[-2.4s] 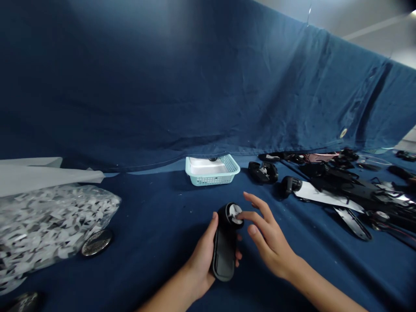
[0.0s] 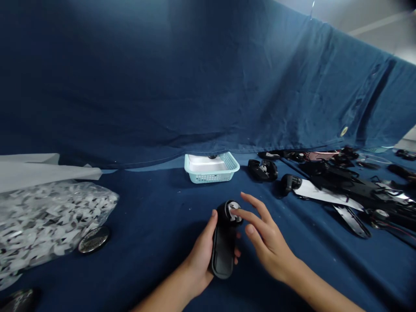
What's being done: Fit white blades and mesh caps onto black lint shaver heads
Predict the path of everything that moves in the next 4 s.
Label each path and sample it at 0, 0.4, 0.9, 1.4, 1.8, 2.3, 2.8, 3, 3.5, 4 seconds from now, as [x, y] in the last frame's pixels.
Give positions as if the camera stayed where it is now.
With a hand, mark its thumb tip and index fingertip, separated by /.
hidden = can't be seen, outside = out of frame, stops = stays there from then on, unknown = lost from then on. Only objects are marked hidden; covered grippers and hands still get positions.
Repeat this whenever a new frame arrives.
black lint shaver: [225, 240] [223, 239] [223, 239] [243, 257] [239, 251] [240, 251] stops
white three-wing blade: [234, 211] [231, 209] [232, 209] [246, 230] [243, 232] [243, 231] [243, 231] [242, 230] [246, 224] [244, 228]
left hand: [216, 211]/[238, 228] [215, 211]/[237, 228] [214, 211]/[237, 229] [228, 223]/[252, 244] [220, 215]/[227, 210] [237, 246]/[242, 223] [256, 266]/[248, 225] [261, 276]/[251, 232] [246, 258]/[243, 224] [262, 272]/[252, 237]
right hand: [246, 228]/[233, 212] [250, 220]/[237, 210] [245, 228]/[237, 206] [243, 260]/[242, 209] [243, 257]/[239, 211] [243, 261]/[239, 212] [243, 258]/[239, 212] [242, 258]/[239, 210] [245, 250]/[243, 207] [243, 255]/[241, 209]

